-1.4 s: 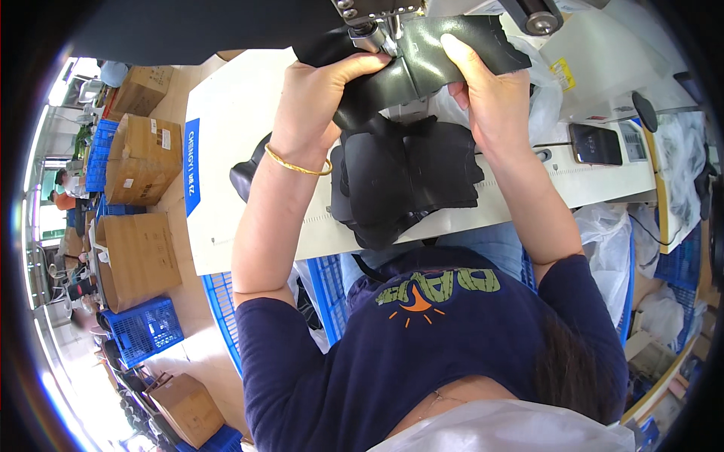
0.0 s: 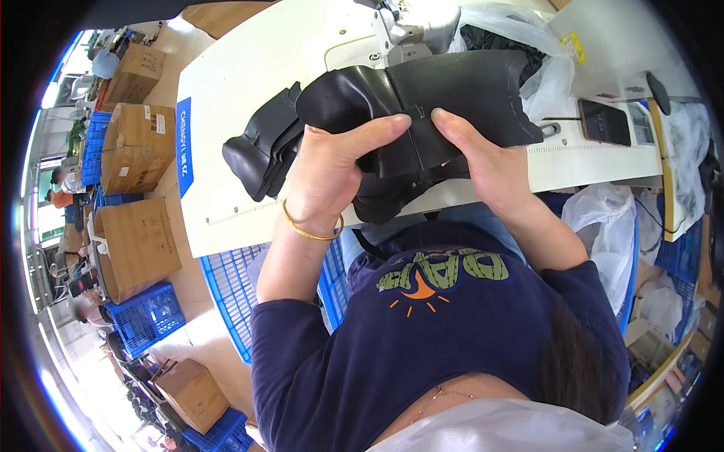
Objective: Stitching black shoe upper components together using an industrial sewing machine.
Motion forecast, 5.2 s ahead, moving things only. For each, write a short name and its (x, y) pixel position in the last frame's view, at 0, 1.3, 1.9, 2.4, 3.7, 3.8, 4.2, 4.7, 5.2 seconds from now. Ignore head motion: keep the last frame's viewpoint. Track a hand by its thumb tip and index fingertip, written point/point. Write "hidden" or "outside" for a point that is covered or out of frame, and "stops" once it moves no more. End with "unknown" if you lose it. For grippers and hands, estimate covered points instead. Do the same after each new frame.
black leather shoe upper: (413, 102) (410, 106) (407, 102) (404, 58) (409, 21) (409, 20) (407, 19) (370, 26) (269, 140)
left hand: (398, 120)/(394, 88) (399, 121)/(392, 92) (394, 120)/(389, 94) (382, 62)/(380, 45) (378, 16)/(375, 7) (377, 16)/(375, 6) (368, 16)/(371, 7) (309, 31)/(313, 20) (289, 133)/(256, 120)
right hand: (444, 115)/(439, 95) (424, 131)/(421, 107) unknown

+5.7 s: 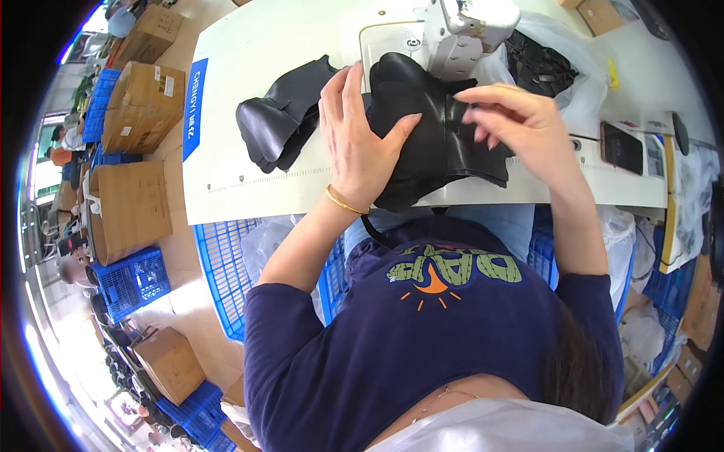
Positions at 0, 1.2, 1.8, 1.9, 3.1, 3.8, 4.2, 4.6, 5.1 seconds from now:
black leather shoe upper: (436, 130) (428, 136) (437, 124) (431, 117) (453, 122) (456, 120) (457, 117) (460, 103) (469, 45)
small black strap tab: (462, 103) (436, 124) (443, 132) (434, 124) (457, 135) (461, 131) (461, 129) (460, 114) (459, 42)
left hand: (412, 114)/(379, 80) (418, 115)/(421, 117) (431, 133)/(428, 125) (427, 126)/(424, 114) (441, 138)/(432, 108) (437, 122)/(433, 103) (446, 137)/(437, 106) (447, 114)/(443, 97) (447, 41)/(439, 29)
right hand: (483, 111)/(469, 99) (454, 122)/(448, 121) (465, 125)/(466, 140) (478, 157)/(476, 175) (470, 149)/(470, 131) (473, 138)/(474, 128) (474, 144)/(474, 126) (514, 124)/(512, 100) (525, 42)/(511, 51)

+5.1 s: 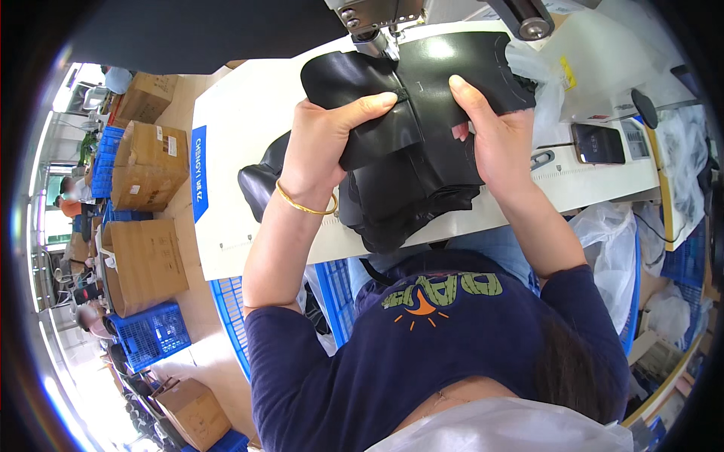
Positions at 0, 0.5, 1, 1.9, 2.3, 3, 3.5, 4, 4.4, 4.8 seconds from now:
black leather shoe upper: (412, 96) (412, 71) (411, 70) (412, 72) (422, 121) (414, 142) (413, 142) (412, 144) (413, 140) (408, 136)
small black strap tab: (402, 97) (399, 67) hidden hidden (401, 132) (414, 154) (414, 153) (415, 155) (414, 153) (408, 142)
left hand: (390, 100)/(384, 89) (384, 66)/(382, 57) (385, 67)/(381, 57) (350, 62)/(360, 56) (387, 133)/(395, 116) (406, 159)/(398, 128) (397, 150)/(390, 122) (402, 158)/(401, 137) (399, 158)/(394, 132) (396, 146)/(393, 124)
right hand: (457, 80)/(450, 90) (454, 51)/(447, 61) (453, 53)/(446, 53) unknown

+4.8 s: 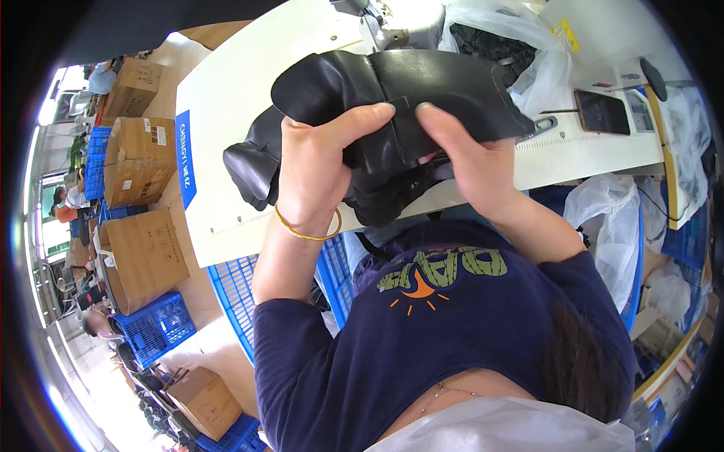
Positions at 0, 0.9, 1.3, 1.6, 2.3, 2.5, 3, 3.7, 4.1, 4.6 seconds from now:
black leather shoe upper: (398, 99) (397, 15) (393, 18) (392, 19) (284, 58) (260, 142) (263, 148) stops
black leather shoe upper: (405, 130) (405, 130) (405, 130) (405, 130) (405, 130) (405, 130) (405, 133) (396, 148) (396, 146) (414, 138)
small black strap tab: hidden hidden hidden hidden hidden hidden hidden (399, 139) (399, 140) (413, 143)
left hand: (385, 110)/(381, 86) (362, 22)/(362, 14) (358, 22)/(361, 14) (357, 23)/(362, 13) (251, 78)/(249, 67) (234, 152)/(221, 150) (390, 123)/(346, 96) (352, 105)/(364, 114) (394, 143)/(389, 141) (398, 144)/(390, 120)
right hand: (431, 111)/(424, 99) (445, 15)/(434, 21) (442, 14)/(431, 19) (443, 16)/(432, 20) (481, 32)/(471, 36) (494, 61)/(498, 49) (491, 46)/(493, 38) (417, 136)/(411, 134) (406, 136)/(408, 136) (437, 177)/(427, 166)

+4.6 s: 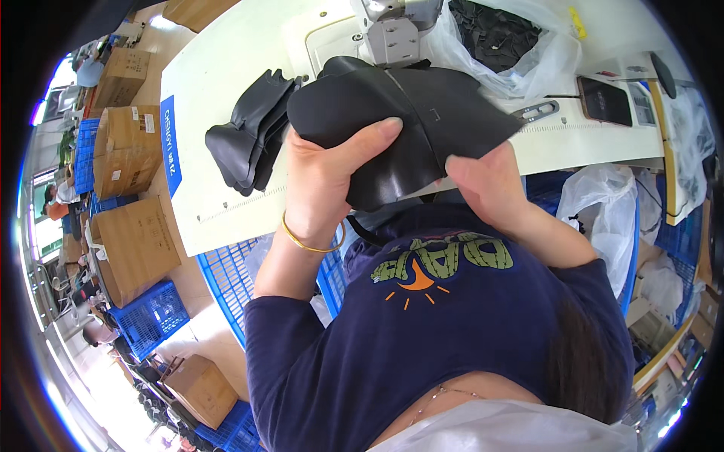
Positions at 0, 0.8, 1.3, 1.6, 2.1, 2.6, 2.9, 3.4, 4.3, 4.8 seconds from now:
black leather shoe upper: (407, 116) (410, 106) (411, 104) (410, 103) (410, 103) (394, 41) outside outside outside outside
small black strap tab: (406, 122) (409, 117) (412, 114) (412, 114) (411, 114) (384, 44) outside hidden hidden outside
left hand: (389, 123)/(381, 97) (387, 113)/(378, 95) (402, 117)/(388, 93) (400, 118)/(389, 100) (400, 120)/(390, 101) (367, 45)/(361, 32) (358, 0)/outside outside outside outside
right hand: (432, 159)/(421, 146) (428, 127)/(423, 99) (427, 122)/(425, 95) (428, 122)/(426, 101) (426, 120)/(424, 102) (463, 28)/(456, 23) outside outside outside outside

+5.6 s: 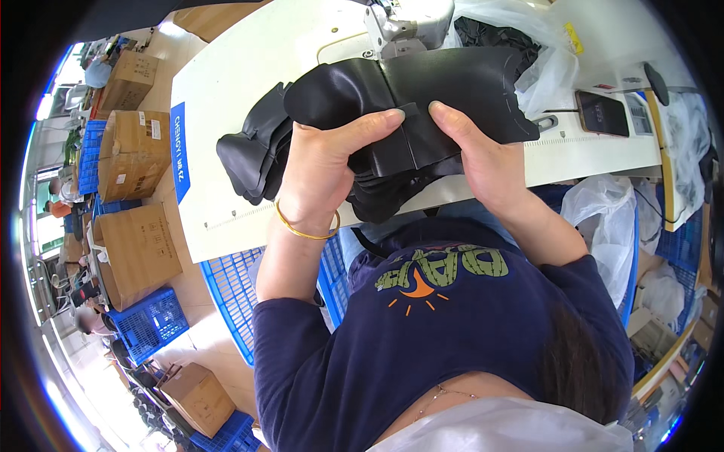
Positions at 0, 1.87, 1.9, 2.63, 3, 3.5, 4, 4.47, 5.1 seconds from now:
black leather shoe upper: (407, 102) (400, 4) (401, 4) (401, 8) (401, 2) (394, 11) (261, 136) stops
left hand: (394, 119)/(388, 85) (367, 13)/(366, 6) (367, 13)/(366, 6) (365, 13)/(365, 5) (360, 12)/(360, 2) (301, 15)/(325, 3) (235, 143)/(210, 141) (372, 100)/(360, 77) (347, 113)/(350, 122)
right hand: (442, 107)/(435, 90) (457, 3)/(445, 4) (457, 3)/(445, 4) (452, 2)/outside (450, 6)/(445, 4) (482, 1)/(464, 0) (483, 61)/(491, 55) (481, 59)/(484, 54) (495, 45)/(491, 36)

